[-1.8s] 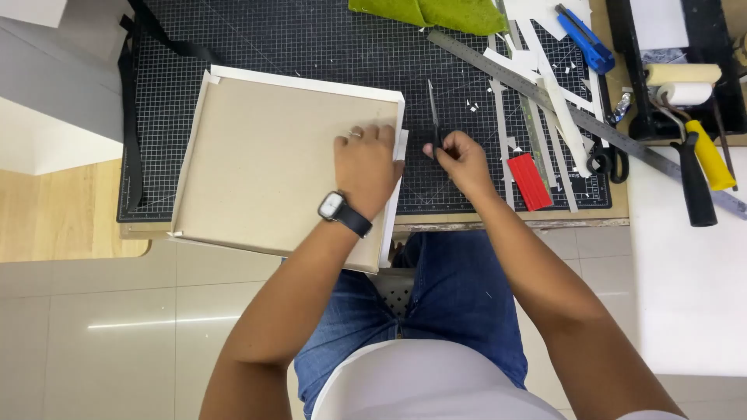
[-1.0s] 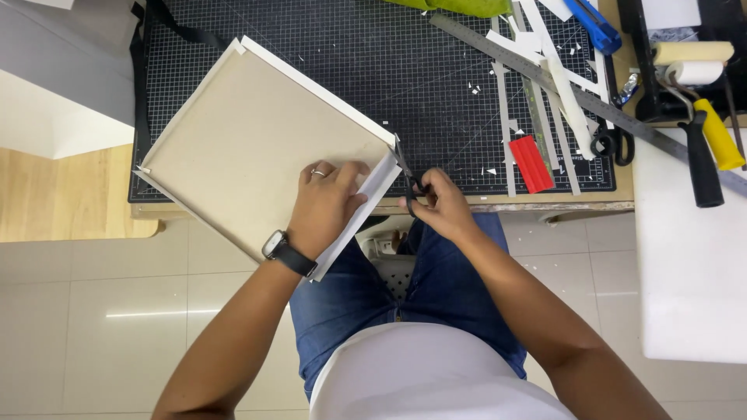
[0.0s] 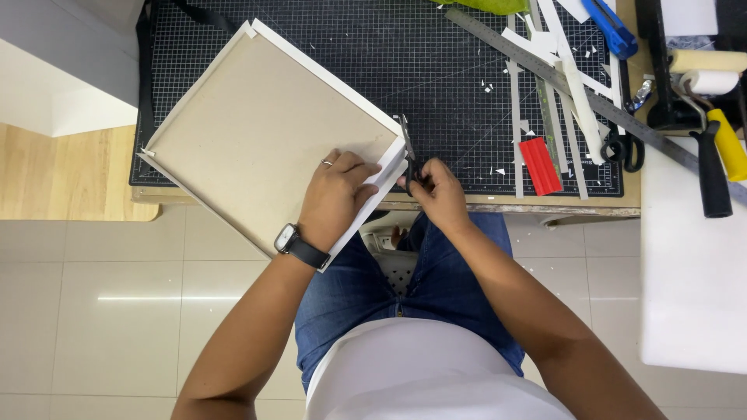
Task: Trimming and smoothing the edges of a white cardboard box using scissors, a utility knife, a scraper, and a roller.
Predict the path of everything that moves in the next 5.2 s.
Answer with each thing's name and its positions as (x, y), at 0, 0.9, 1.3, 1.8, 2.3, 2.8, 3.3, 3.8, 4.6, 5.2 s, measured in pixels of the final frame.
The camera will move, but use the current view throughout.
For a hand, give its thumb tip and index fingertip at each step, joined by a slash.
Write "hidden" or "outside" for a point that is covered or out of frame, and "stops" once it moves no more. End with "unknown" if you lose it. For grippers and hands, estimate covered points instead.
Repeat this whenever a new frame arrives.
white-edged cardboard box: (273, 141) (260, 171) (255, 173) (254, 173) (328, 154) (363, 134) (368, 142) (371, 144) (368, 143) (363, 138)
black-handled scissors: (410, 157) (398, 188) (388, 190) (399, 188) (581, 124) (593, 130) stops
red plastic scraper: (540, 166) (540, 166) (540, 166) (540, 166) (540, 166) (540, 166) (535, 153) (511, 147) (469, 76) (517, 182)
left hand: (376, 190)/(378, 169) (327, 219)/(329, 211) (324, 227)/(328, 216) (326, 226)/(330, 216) (434, 181)/(436, 172) (323, 84)/(300, 60) (313, 158)/(272, 105) (456, 112)/(456, 80) (453, 109)/(454, 76) (459, 122)/(457, 88)
right hand: (412, 183)/(423, 179) (411, 208)/(419, 182) (405, 209)/(412, 177) (401, 194)/(413, 181) (566, 140)/(589, 140) (551, 153)/(551, 145) (526, 156)/(545, 140) (510, 152)/(520, 142) (478, 86)/(472, 65) (520, 181)/(534, 153)

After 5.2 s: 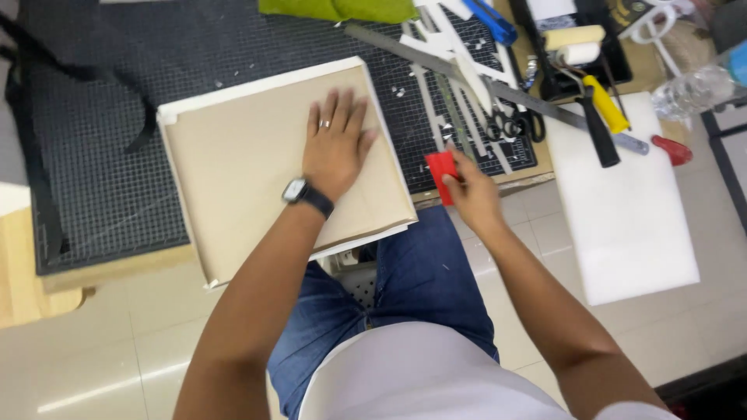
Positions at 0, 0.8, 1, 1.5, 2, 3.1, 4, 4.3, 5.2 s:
white-edged cardboard box: (286, 167) (286, 169) (288, 166) (293, 157) (296, 149) (294, 149) (291, 167) (293, 171) (288, 180)
red plastic scraper: (444, 175) (433, 164) stops
yellow-handled small roller: (600, 96) (589, 89) (597, 80) (598, 25) (576, 9) (612, 12) (594, 55) (451, 171) (403, 96)
left hand: (376, 132)/(365, 101) (416, 166)/(397, 119) (417, 162)/(398, 117) (416, 165)/(401, 109) (417, 161)/(403, 106) (417, 163)/(403, 107) (410, 158)/(399, 112) (390, 83)/(374, 37) outside/(360, 37)
right hand: (445, 174)/(451, 146) (593, 95)/(612, 98) (608, 84)/(623, 91) (592, 34)/(597, 20) (569, 20)/(577, 9) (607, 20)/(617, 12) (594, 64)/(603, 54) (462, 194)/(460, 162) (410, 114)/(413, 92)

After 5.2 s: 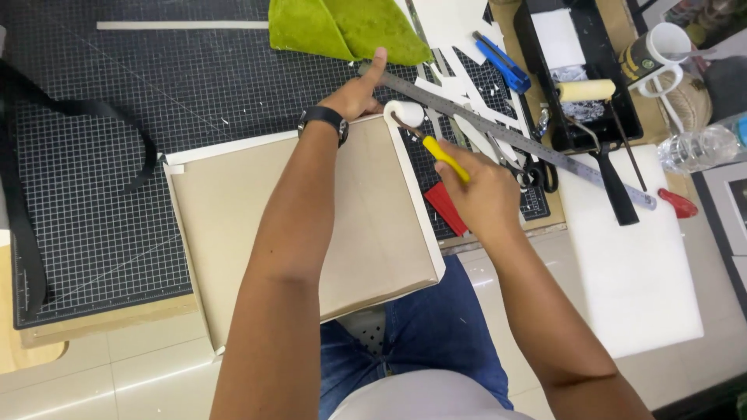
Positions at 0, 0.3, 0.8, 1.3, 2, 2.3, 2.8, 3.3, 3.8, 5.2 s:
white-edged cardboard box: (306, 226) (301, 227) (303, 225) (304, 225) (302, 219) (303, 223) (303, 220) (298, 219) (302, 217) (299, 197)
yellow-handled small roller: (437, 150) (446, 150) (485, 261) (435, 167) (482, 258) (504, 280) (496, 279) (521, 307) (615, 212) (623, 146)
left hand: (382, 50)/(384, 78) (377, 52)/(389, 100) (379, 50)/(390, 76) (379, 54)/(392, 74) (475, 158)/(470, 136) (426, 227)/(465, 157) (392, 234)/(467, 158) (391, 236)/(460, 157) (394, 234)/(467, 177) (375, 158)/(365, 131)
right hand: (439, 165)/(442, 142) (448, 165)/(450, 143) (494, 287)/(492, 253) (439, 186)/(442, 160) (489, 281)/(487, 249) (515, 304)/(511, 269) (505, 300)/(501, 266) (532, 328)/(525, 296) (616, 229)/(628, 201) (441, 219)/(439, 208)

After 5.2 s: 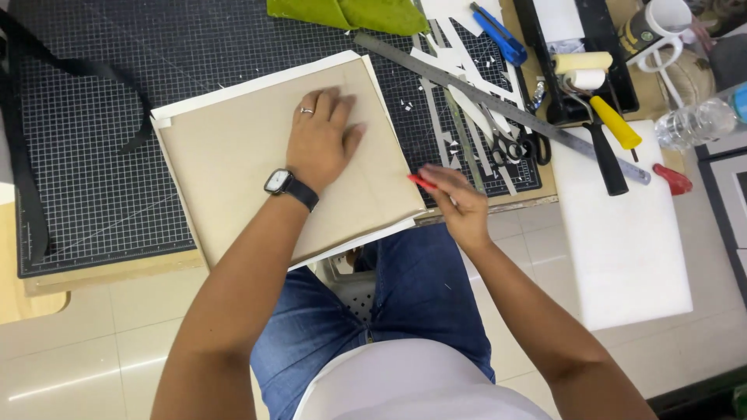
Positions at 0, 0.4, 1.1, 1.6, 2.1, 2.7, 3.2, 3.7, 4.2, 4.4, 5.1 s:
red plastic scraper: (423, 183) (366, 60) (454, 183) (401, 214) (401, 202) (393, 154) (386, 141) (403, 162) (379, 168) (387, 144) (351, 73)
left hand: (362, 127)/(353, 99) (361, 131)/(350, 102) (346, 125)/(424, 109) (370, 138)/(402, 136) (356, 140)/(403, 133) (372, 139)/(392, 131) (341, 106)/(379, 89) (324, 94)/(380, 62) (328, 91)/(362, 53) (336, 90)/(370, 61) (324, 85)/(334, 42)
right hand: (424, 186)/(421, 174) (377, 71)/(369, 52) (460, 194)/(457, 175) (426, 214)/(404, 209) (415, 212)/(399, 198) (428, 165)/(392, 153) (412, 140)/(390, 133) (437, 162)/(407, 152) (414, 167)/(378, 162) (411, 142)/(387, 139) (380, 72)/(352, 66)

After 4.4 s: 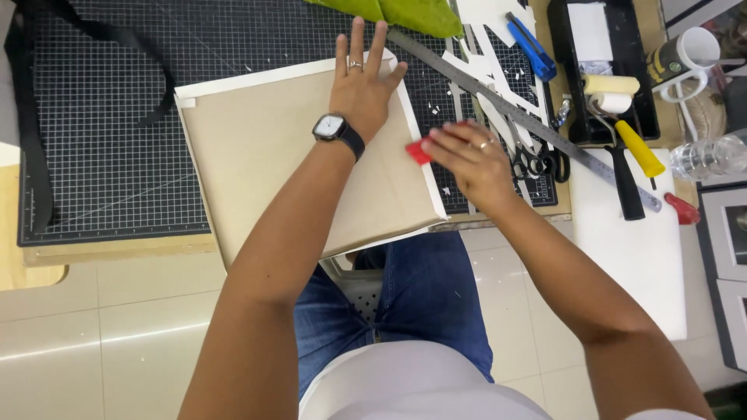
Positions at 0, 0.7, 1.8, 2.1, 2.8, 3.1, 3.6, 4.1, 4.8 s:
red plastic scraper: (419, 152) (388, 74) (431, 143) (403, 59) (401, 54) (420, 129) (403, 63) (411, 77) (400, 56)
left hand: (369, 90)/(407, 64) (359, 84)/(376, 42) stops
right hand: (445, 153)/(424, 147) (418, 78)/(392, 69) (430, 154)/(426, 120) (399, 64)/(399, 36) (396, 59)/(394, 36) (418, 137)/(411, 117) (397, 66)/(397, 52) (405, 83)/(407, 66) (393, 59)/(396, 40)

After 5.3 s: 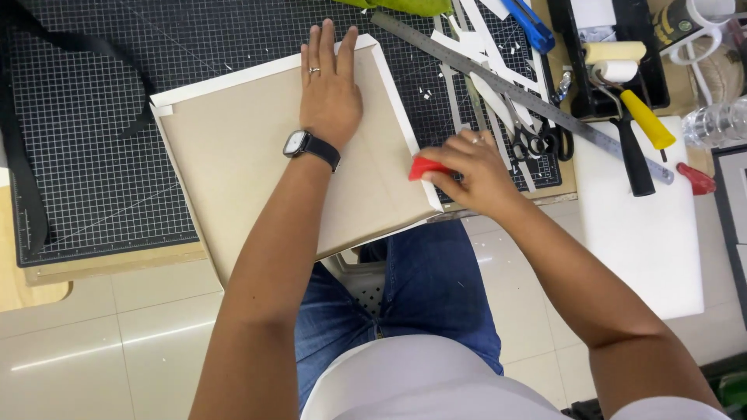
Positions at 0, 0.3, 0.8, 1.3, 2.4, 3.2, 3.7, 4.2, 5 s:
red plastic scraper: (426, 168) (419, 135) (445, 203) (444, 192) (405, 96) (415, 97) (441, 181) (446, 205) (389, 39)
right hand: (426, 176)/(419, 157) (416, 144)/(411, 122) (445, 209)/(438, 192) (445, 198)/(440, 183) (402, 101)/(395, 87) (410, 105)/(406, 85) (441, 185)/(436, 172) (450, 206)/(443, 196) (381, 42)/(381, 24)

